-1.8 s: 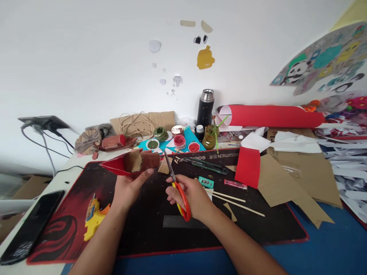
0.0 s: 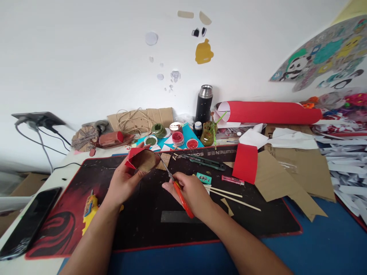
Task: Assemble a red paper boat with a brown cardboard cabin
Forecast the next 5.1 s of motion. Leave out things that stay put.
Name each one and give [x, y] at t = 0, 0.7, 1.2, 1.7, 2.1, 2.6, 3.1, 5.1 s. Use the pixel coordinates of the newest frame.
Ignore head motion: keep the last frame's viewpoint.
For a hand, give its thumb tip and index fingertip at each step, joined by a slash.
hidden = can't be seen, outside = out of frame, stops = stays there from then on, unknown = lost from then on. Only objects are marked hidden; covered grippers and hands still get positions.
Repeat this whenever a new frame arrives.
left hand: [152, 167]/[147, 150] [152, 167]/[148, 154] [151, 168]/[147, 156] [150, 168]/[147, 155] [148, 168]/[144, 159] [148, 169]/[145, 152] unknown
right hand: [161, 186]/[171, 190] [169, 183]/[171, 189] [172, 185]/[172, 190] [168, 184]/[169, 188] [158, 192]/[168, 189] [153, 204]/[167, 187] [152, 208]/[164, 187] [167, 184]/[170, 192]

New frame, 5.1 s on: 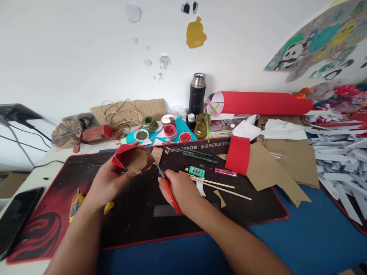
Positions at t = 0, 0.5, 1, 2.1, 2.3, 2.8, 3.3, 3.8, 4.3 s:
red paper boat with cardboard cabin: hidden [122, 155] [129, 158] [134, 159] [135, 159] [137, 159] [122, 154] [119, 153] [126, 156]
scissors with red and yellow handles: [165, 180] [171, 176] [167, 179] stops
right hand: [160, 179]/[163, 186] [155, 178]/[163, 183] [152, 189]/[159, 184] [150, 186]/[162, 189] [152, 182]/[167, 190] [155, 181]/[167, 190] [154, 178]/[163, 187] [151, 179]/[158, 184] [149, 182]/[159, 185]

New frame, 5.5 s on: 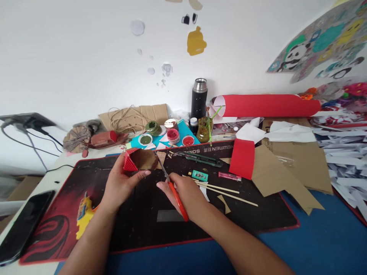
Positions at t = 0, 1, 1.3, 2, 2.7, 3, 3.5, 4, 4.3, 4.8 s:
red paper boat with cardboard cabin: [140, 160] [124, 159] [120, 149] [127, 158] [132, 163] [135, 164] [136, 164] [137, 163] [139, 162] [141, 162]
left hand: [151, 168]/[139, 151] [146, 163]/[141, 156] [134, 154]/[134, 150] [149, 165]/[144, 160] [152, 169]/[148, 163] [156, 172]/[151, 166] [157, 172]/[151, 167] [158, 170]/[148, 163] [158, 170]/[147, 160] [160, 171]/[148, 158]
right hand: [157, 185]/[167, 191] [158, 180]/[163, 185] [159, 178]/[164, 185] [150, 195]/[160, 181] [153, 188]/[161, 184] [153, 188]/[160, 184] [152, 187]/[160, 184] [151, 189]/[160, 184] [152, 188]/[160, 184] [156, 184]/[167, 190]

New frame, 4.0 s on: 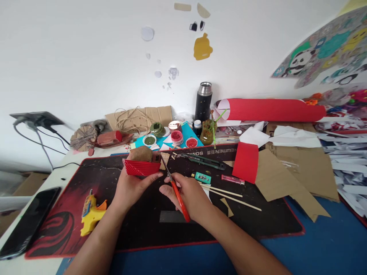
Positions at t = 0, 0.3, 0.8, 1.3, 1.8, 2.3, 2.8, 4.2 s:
red paper boat with cardboard cabin: [142, 163] [144, 162] [146, 162] [146, 161] [136, 156] [136, 155] [142, 158] [146, 159]
left hand: [162, 170]/[153, 163] [163, 170]/[151, 160] [164, 172]/[152, 159] [165, 171]/[153, 160] [156, 167]/[149, 163] [152, 166]/[144, 158] [155, 170]/[148, 164] [156, 171]/[150, 163]
right hand: [156, 189]/[163, 185] [156, 188]/[163, 184] [160, 184]/[170, 191] [164, 184]/[171, 191] [164, 180]/[171, 187] [160, 184]/[167, 188] [159, 188]/[166, 186] [165, 185]/[176, 193]

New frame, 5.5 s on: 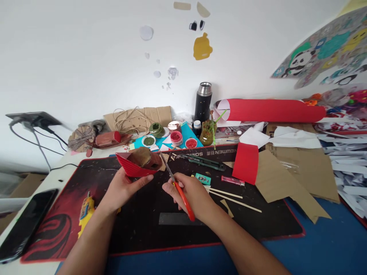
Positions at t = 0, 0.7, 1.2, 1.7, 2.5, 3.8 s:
red paper boat with cardboard cabin: [139, 163] [144, 163] [136, 163] [136, 167] [138, 168] [125, 152]
left hand: [156, 174]/[151, 167] [157, 176]/[151, 167] [159, 174]/[154, 167] [159, 173]/[151, 164] [159, 177]/[150, 172] [122, 159]/[130, 151]
right hand: [160, 185]/[170, 191] [160, 187]/[173, 192] [157, 189]/[166, 186] [149, 209]/[161, 189] [149, 211]/[162, 190] [162, 187]/[163, 181]

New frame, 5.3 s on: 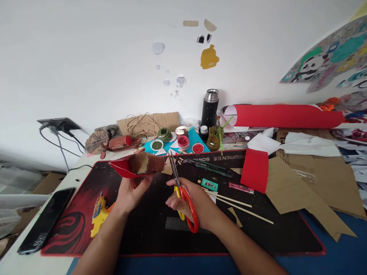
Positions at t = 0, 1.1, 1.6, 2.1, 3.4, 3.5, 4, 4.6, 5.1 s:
red paper boat with cardboard cabin: [138, 164] [147, 169] [148, 169] hidden [169, 170] stops
scissors with red and yellow handles: [179, 189] [181, 191] [182, 190] [185, 186] [191, 181] stops
left hand: [154, 172]/[148, 157] [160, 179]/[152, 155] [158, 178]/[154, 158] unknown
right hand: [160, 206]/[166, 187] [166, 190]/[171, 197] [165, 190]/[173, 197] [171, 184]/[178, 196] [181, 172]/[184, 185] [180, 172]/[184, 185] [182, 171]/[182, 184] [180, 173]/[183, 186] [179, 173]/[182, 186]

